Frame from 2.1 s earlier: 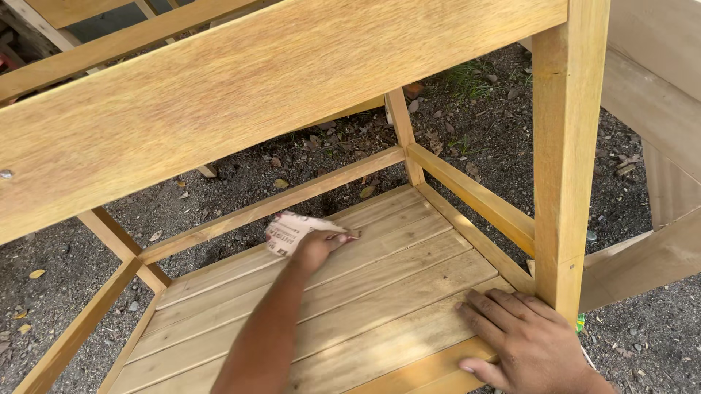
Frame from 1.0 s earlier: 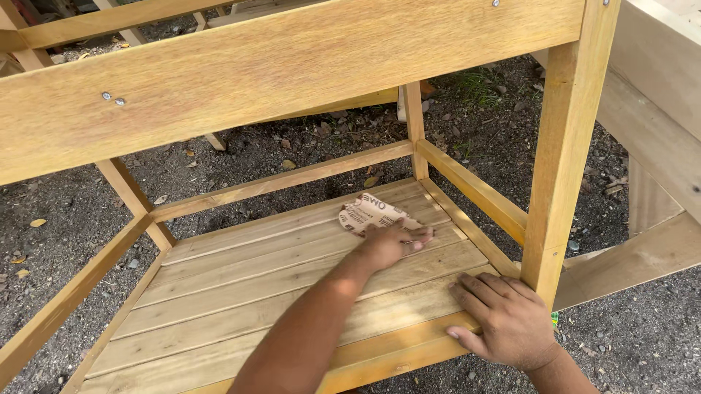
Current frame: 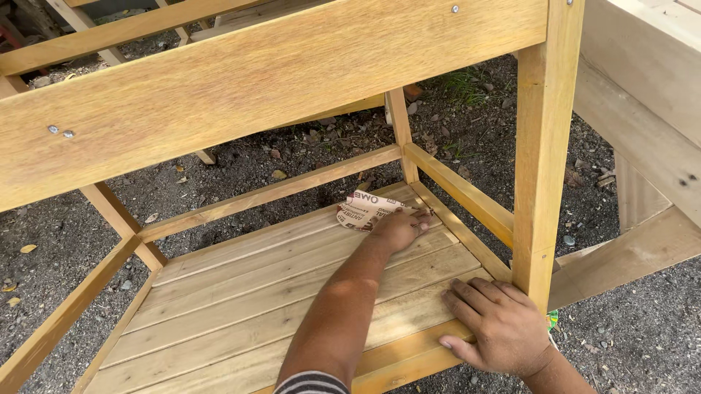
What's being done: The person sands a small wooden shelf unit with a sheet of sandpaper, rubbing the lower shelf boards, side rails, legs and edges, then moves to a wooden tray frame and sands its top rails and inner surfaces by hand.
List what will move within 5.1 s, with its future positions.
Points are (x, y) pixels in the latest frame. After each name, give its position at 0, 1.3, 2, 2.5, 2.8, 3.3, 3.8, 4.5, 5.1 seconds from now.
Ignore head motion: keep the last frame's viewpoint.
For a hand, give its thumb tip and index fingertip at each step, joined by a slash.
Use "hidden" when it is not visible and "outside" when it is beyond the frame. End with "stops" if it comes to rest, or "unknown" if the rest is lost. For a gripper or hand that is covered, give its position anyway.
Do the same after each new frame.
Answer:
sheet of sandpaper with printed back: (370, 212) (371, 223) (309, 260) (367, 224) (252, 261) (236, 279) (271, 267) (364, 229) (365, 227)
left hand: (423, 228)/(420, 227) (428, 224)/(429, 215) (357, 291)/(366, 278) (417, 249)/(422, 239) (313, 272)/(317, 258) (289, 286)/(295, 281) (331, 259)/(328, 259) (421, 242)/(421, 236) (433, 234)/(436, 230)
right hand: (441, 339)/(447, 296) (431, 353)/(448, 310) (428, 349)/(447, 308) (432, 343)/(447, 302) (429, 341)/(446, 300) (432, 333)/(446, 298) (436, 331)/(450, 295) stops

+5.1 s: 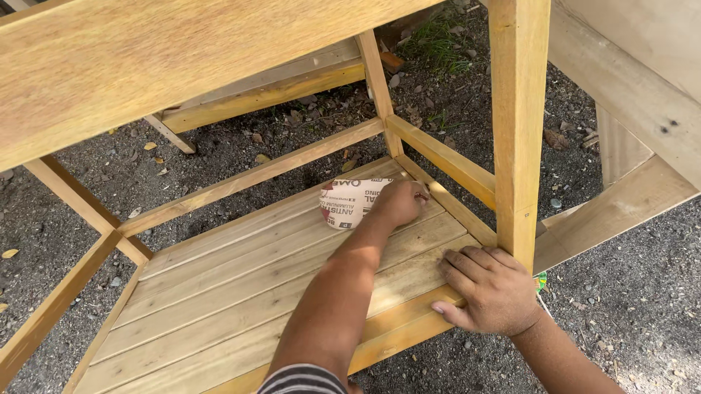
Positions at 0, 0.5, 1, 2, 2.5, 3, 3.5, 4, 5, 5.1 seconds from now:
sheet of sandpaper with printed back: (354, 202) (272, 255) (262, 256) (292, 248) (343, 222) (266, 259) (343, 218) (333, 235) (341, 227) (366, 211)
left hand: (423, 204)/(425, 200) (353, 243)/(340, 250) (331, 251)/(328, 249) (374, 244)/(370, 241) (418, 221)/(414, 217) (337, 267)/(331, 267) (417, 230)/(404, 226) (410, 239)/(400, 246) (421, 235)/(415, 231) (453, 215)/(448, 211)
right hand: (432, 299)/(443, 264) (430, 292)/(441, 259) (430, 292)/(440, 261) (430, 295)/(442, 262) (432, 296)/(442, 263) (432, 290)/(441, 258) (435, 287)/(447, 256) (436, 280)/(445, 252) (435, 279)/(440, 250) (435, 275)/(445, 239)

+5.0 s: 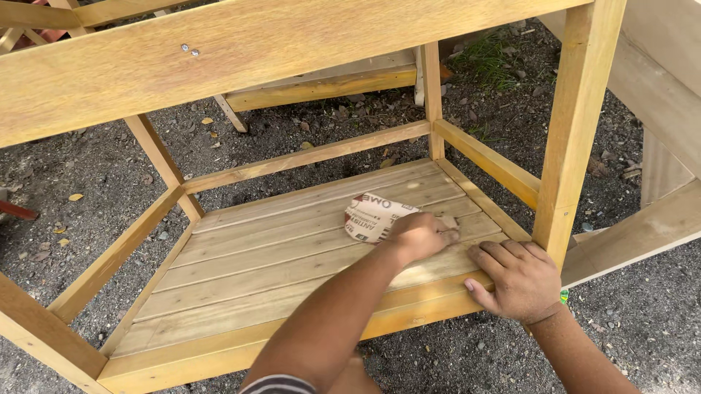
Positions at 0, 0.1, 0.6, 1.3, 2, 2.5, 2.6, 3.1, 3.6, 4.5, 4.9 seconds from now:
sheet of sandpaper with printed back: (379, 219) (404, 208) (324, 240) (375, 232) (408, 220) (359, 245) (393, 235) (270, 280) (372, 257) (387, 240) (280, 278)
left hand: (455, 237)/(448, 234) (489, 222)/(483, 219) (399, 260)/(389, 262) (449, 251)/(442, 250) (487, 243)/(475, 245) (437, 270)/(419, 278) (476, 260)/(462, 264) (295, 327)/(304, 305) (411, 285)/(399, 286) (425, 258)/(414, 265) (329, 303)/(338, 290)
right hand: (466, 276)/(474, 251) (467, 273)/(481, 241) (460, 281)/(480, 263) (462, 278)/(485, 263) (481, 278)/(491, 250) (479, 276)/(486, 250) (482, 274)/(486, 249) (484, 288)/(514, 239) (476, 273)/(504, 239) (476, 259)/(501, 237) (517, 249)/(556, 222)

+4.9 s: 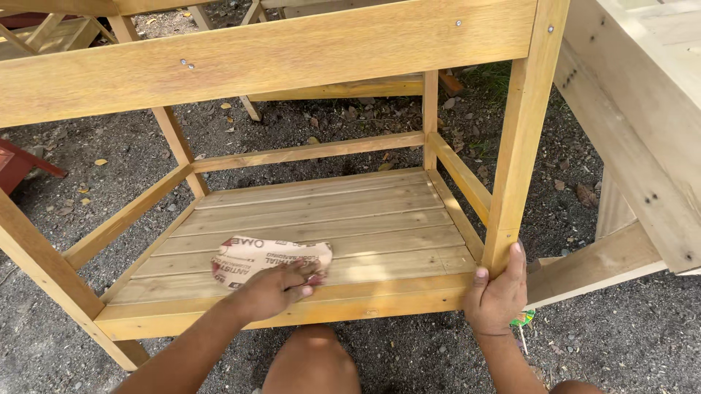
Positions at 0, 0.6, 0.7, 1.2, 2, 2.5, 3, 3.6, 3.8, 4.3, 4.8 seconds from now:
sheet of sandpaper with printed back: (267, 262) (380, 251) (403, 242) (406, 250) (292, 271) (310, 270) (271, 268) (214, 261) (328, 247) (463, 234) (362, 255)
left hand: (308, 291)/(319, 281) (434, 274)/(430, 268) (461, 274)/(460, 268) (471, 281)/(474, 269) (346, 295)/(355, 287) (351, 299)/(365, 292) (329, 287)/(337, 279) (279, 270)/(279, 267) (331, 244)/(324, 244) (227, 260)/(220, 254) (211, 275)/(209, 273)
right hand: (483, 265)/(521, 246) (488, 268)/(515, 249) (490, 266)/(518, 248) (494, 256)/(507, 230) (491, 254)/(492, 238) (494, 253)/(492, 235) (496, 252)/(494, 236) (494, 252)/(527, 231) (452, 285)/(509, 220) (447, 260)/(440, 231) (343, 291)/(339, 276)

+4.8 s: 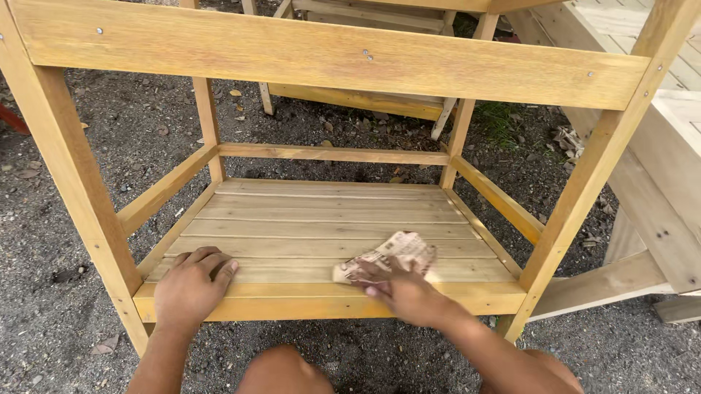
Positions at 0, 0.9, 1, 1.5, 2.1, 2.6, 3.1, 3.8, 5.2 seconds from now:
sheet of sandpaper with printed back: (389, 260) (370, 278) (371, 281) (330, 289) (292, 289) (473, 278) (301, 291) (407, 276) (332, 260)
left hand: (236, 263)/(230, 261) (256, 268)/(246, 263) (256, 266)/(247, 260) (249, 267)/(242, 264) (252, 266)/(247, 264) (250, 269)/(246, 268) (240, 266)/(235, 266) (235, 297)/(217, 275) (140, 276)/(155, 275)
right hand: (371, 293)/(362, 279) (370, 323)/(355, 283) (373, 331)/(353, 289) (328, 336)/(313, 294) (292, 328)/(276, 292) (459, 322)/(445, 277) (301, 326)/(272, 305) (430, 314)/(392, 295) (332, 291)/(301, 261)

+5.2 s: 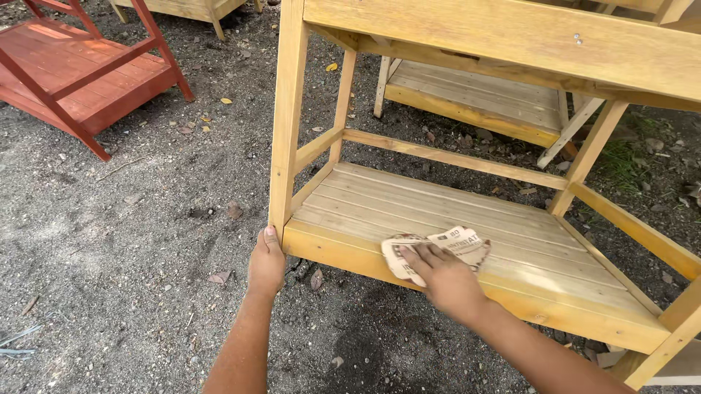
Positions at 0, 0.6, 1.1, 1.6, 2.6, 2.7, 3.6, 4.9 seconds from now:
sheet of sandpaper with printed back: (434, 254) (334, 271) (284, 270) (345, 297) (320, 266) (289, 259) (297, 260) (428, 308)
left hand: (271, 223)/(276, 228) (322, 262)/(341, 239) (299, 212)/(273, 193) (353, 250)/(334, 234) (325, 255)/(301, 248) (297, 249)/(283, 242) (298, 250)/(278, 244) (446, 272)/(407, 258)
right hand: (426, 284)/(404, 247) (335, 265)/(335, 241) (392, 255)/(378, 235) (398, 263)/(381, 245) (402, 256)/(384, 242) (399, 256)/(381, 241) (401, 259)/(386, 244) (503, 288)/(485, 262)

